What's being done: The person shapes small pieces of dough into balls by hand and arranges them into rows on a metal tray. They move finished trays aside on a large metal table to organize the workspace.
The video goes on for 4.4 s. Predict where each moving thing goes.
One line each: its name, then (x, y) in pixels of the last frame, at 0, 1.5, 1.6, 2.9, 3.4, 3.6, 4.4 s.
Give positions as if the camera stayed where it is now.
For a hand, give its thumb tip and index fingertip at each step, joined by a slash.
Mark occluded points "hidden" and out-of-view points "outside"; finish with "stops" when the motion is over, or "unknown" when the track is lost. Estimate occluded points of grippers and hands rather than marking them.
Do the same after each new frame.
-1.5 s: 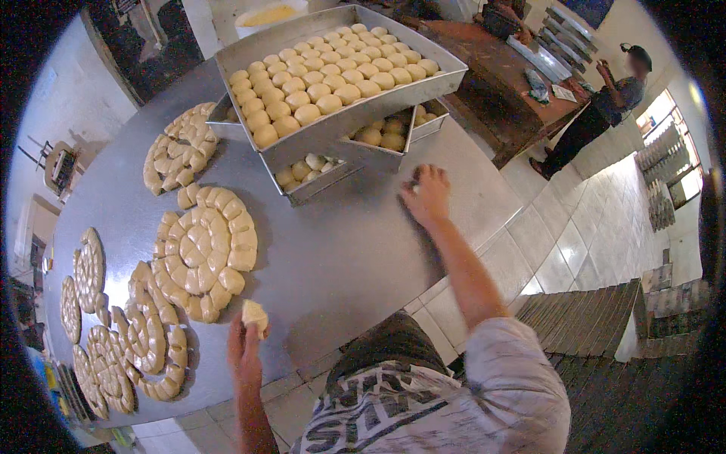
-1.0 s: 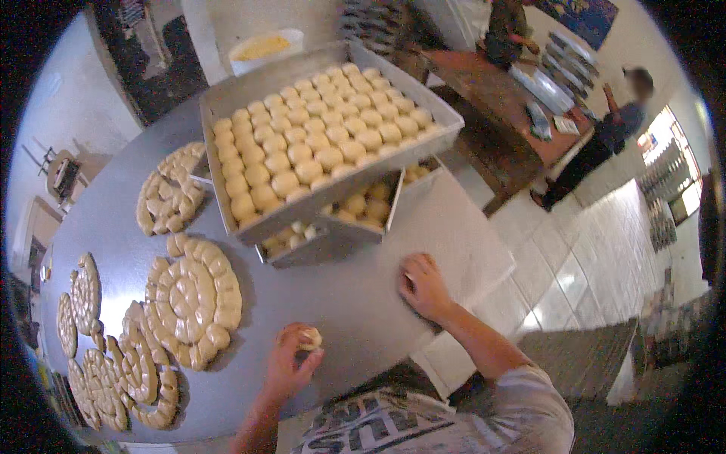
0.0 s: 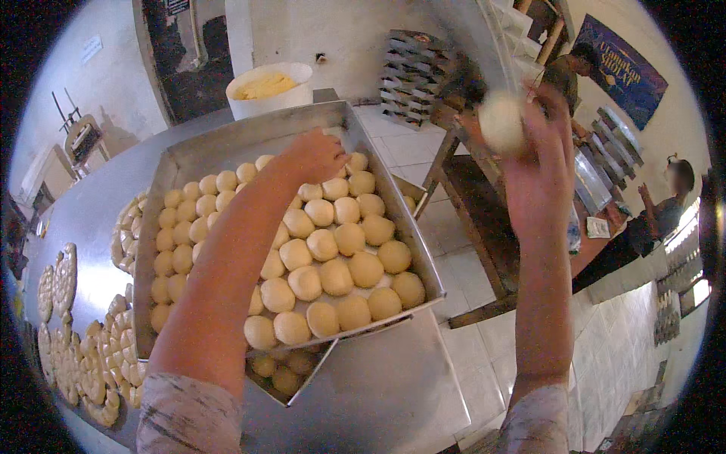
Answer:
dough piece: hidden (266, 409) (270, 427) (168, 66) (162, 188) stops
dough piece: hidden (107, 395) (107, 395) (126, 416) (174, 424) (239, 431) (318, 420)
dough piece: hidden (106, 405) (106, 405) (109, 418) (147, 425) (166, 425) (157, 429)
left hand: (342, 159)/(334, 157) (126, 410)/(124, 406) (121, 407)/(120, 403) (111, 419)/(104, 408) (161, 429)/(145, 413) (159, 420)/(155, 412) (159, 428)/(157, 422)
right hand: (537, 111)/(525, 85) (266, 407)/(273, 391) (269, 409)/(277, 395) (178, 64)/(203, 44) (120, 384)/(100, 353) (243, 447)/(231, 424) (302, 417)/(310, 410)

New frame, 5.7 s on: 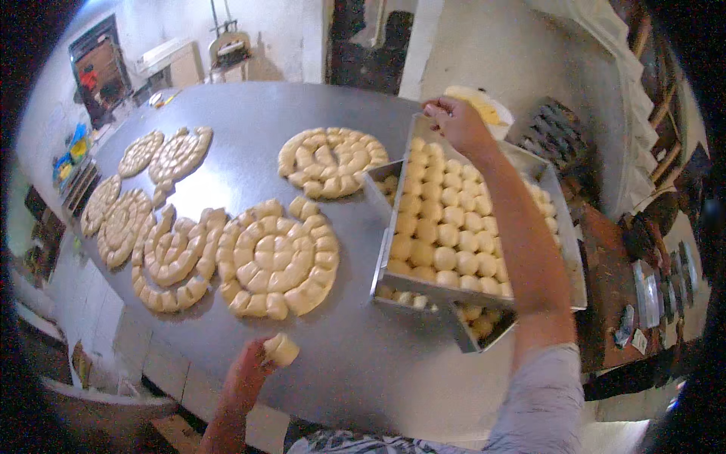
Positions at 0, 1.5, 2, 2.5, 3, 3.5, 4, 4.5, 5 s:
dough piece: (437, 113) (432, 152) stops
dough piece: (280, 350) (411, 380) (508, 326) (444, 154) hidden hidden hidden (452, 155) (452, 155)
dough piece: hidden (218, 247) (237, 291) (220, 358) (336, 354) (418, 350) (428, 382) (534, 332) (468, 161)
dough piece: hidden (207, 230) (227, 286) (198, 360) (297, 354) (243, 342) (233, 317) (265, 318) (269, 344)
left hand: (283, 359)/(277, 341) (215, 236)/(211, 222) (244, 300)/(241, 277) (217, 362)/(203, 350) (302, 364)/(302, 346) (250, 345)/(240, 341) (250, 330)/(244, 322) (286, 326)/(277, 317) (255, 340)/(267, 336)
right hand: (421, 113)/(421, 112) (408, 368)/(422, 362) (519, 330)/(520, 299) (446, 148)/(436, 138) (343, 328)/(334, 293) (390, 350)/(410, 339) (415, 372)/(426, 368) (546, 334)/(549, 308) (479, 121)/(480, 115)

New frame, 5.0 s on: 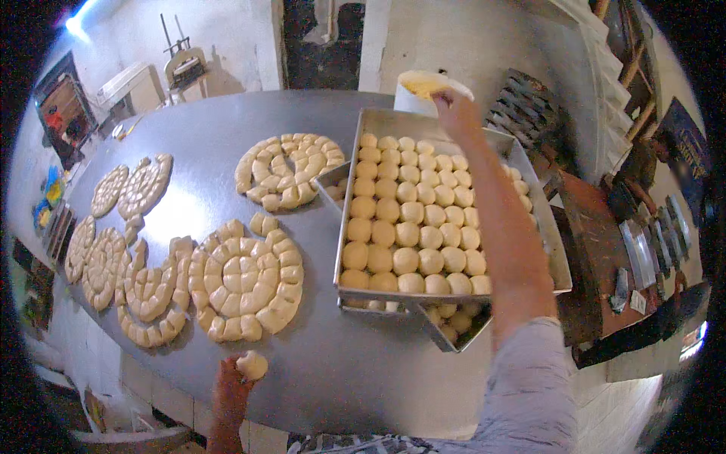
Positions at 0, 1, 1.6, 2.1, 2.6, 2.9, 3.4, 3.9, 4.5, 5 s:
dough piece: (252, 364) (424, 393) (413, 380) (485, 358) (440, 150) stops
dough piece: hidden (198, 249) (132, 184) (306, 342) (226, 370) (327, 381) (400, 378) (411, 381) (439, 387) (539, 89)
dough piece: hidden (197, 238) (114, 179) (286, 341) (206, 375) (302, 380) (219, 356) (215, 349) (290, 341) (249, 376)
dough piece: hidden (199, 265) (142, 213) (326, 358) stops
left hand: (233, 365)/(246, 358) (194, 245)/(189, 234) (115, 179)/(122, 168) (292, 346)/(290, 334) (222, 380)/(208, 366) (306, 394)/(300, 365) (230, 356)/(221, 353) (226, 352)/(221, 349) (290, 352)/(289, 331) (273, 371)/(259, 369)
right hand: (425, 105)/(427, 99) (409, 387)/(424, 377) (405, 371)/(414, 366) (491, 365)/(501, 330) (451, 117)/(457, 111) (330, 353)/(308, 314) (388, 371)/(400, 360) (402, 374)/(412, 372) (434, 393)/(443, 380) (543, 91)/(548, 86)

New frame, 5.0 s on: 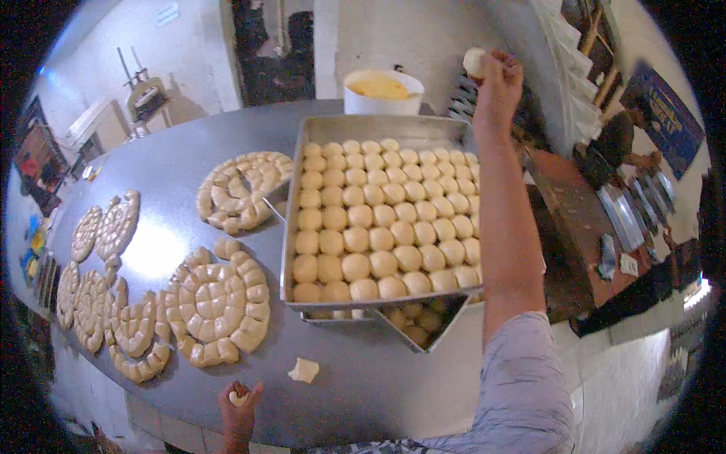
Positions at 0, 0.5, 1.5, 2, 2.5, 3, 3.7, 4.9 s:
dough piece: (475, 62) hidden hidden (404, 145) stops
dough piece: (237, 397) (315, 369) (396, 384) (484, 336) (423, 145) stops
dough piece: (304, 370) (304, 370) (304, 370) (300, 369) (240, 394) (378, 379) (382, 354) (445, 142)
dough piece: hidden hidden hidden hidden hidden hidden (127, 287) (264, 391)
dough piece: hidden hidden hidden hidden hidden hidden (119, 280) (244, 397)
left hand: (256, 389)/(243, 389) (275, 387)/(300, 372) (273, 388)/(275, 376) (298, 374)/(298, 363) (249, 388)/(239, 379) (244, 363)/(252, 353) (127, 285)/(124, 276) (255, 405)/(245, 386)
right hand: (481, 64)/(487, 58) (323, 341)/(291, 311) (392, 379)/(402, 370) (489, 341)/(489, 318) (426, 115)/(436, 114) (363, 393)/(353, 376) (375, 357)/(385, 347) (441, 109)/(445, 104)

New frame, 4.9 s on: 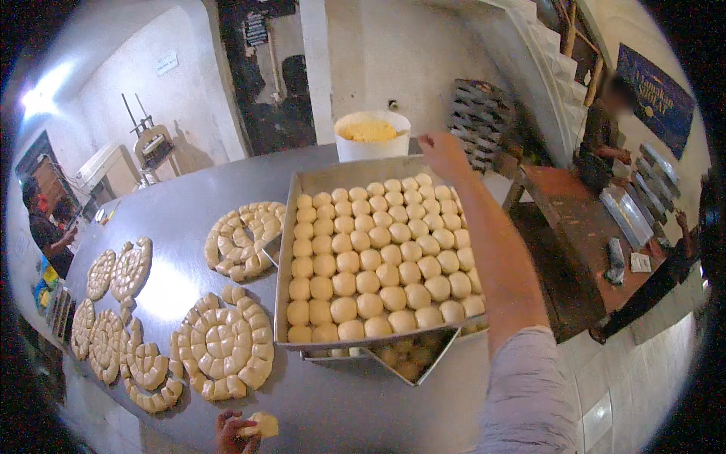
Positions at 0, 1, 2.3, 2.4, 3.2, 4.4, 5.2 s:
dough piece: (265, 424) (409, 394) (419, 181) (423, 178) hidden hidden hidden
dough piece: (246, 429) (210, 431) (311, 431) (315, 430) (372, 445) (403, 397) (517, 145)
dough piece: hidden hidden hidden hidden (163, 401) (316, 448) hidden
left hand: (256, 436)/(247, 420) (213, 442)/(208, 432) (319, 418)/(305, 423) (322, 417)/(307, 421) (188, 415)/(183, 407) outside/(335, 438) (429, 186)/(427, 178)
right hand: (416, 148)/(420, 141) (388, 402)/(398, 396) (424, 176)/(419, 170) (426, 179)/(421, 172) (362, 442)/(358, 426) (396, 399)/(400, 390) (523, 148)/(527, 124)

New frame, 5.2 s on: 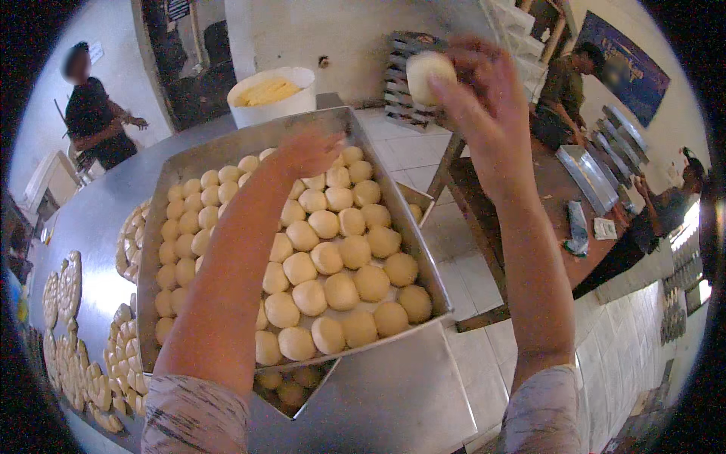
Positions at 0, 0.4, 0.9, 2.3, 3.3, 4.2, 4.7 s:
dough piece: (430, 76) (345, 138) hidden hidden hidden hidden hidden
dough piece: hidden hidden outside (294, 431) hidden (170, 186) (170, 186)
dough piece: hidden hidden hidden (146, 432) (245, 449) (311, 401) (303, 421)
dough piece: hidden hidden hidden (105, 428) (105, 428) outside (158, 428)
left hand: (336, 149)/(336, 138) (315, 163)/(312, 143) (111, 391)/(114, 383) (155, 435)/(147, 430) (187, 452)/(193, 439) (151, 449)/(150, 443) (164, 422)/(159, 410)
right hand: (442, 81)/(454, 46) (371, 85)/(369, 74) outside/(243, 439) (294, 434)/(292, 420) (244, 445)/(235, 433) (303, 396)/(307, 392) (305, 427)/(298, 414)

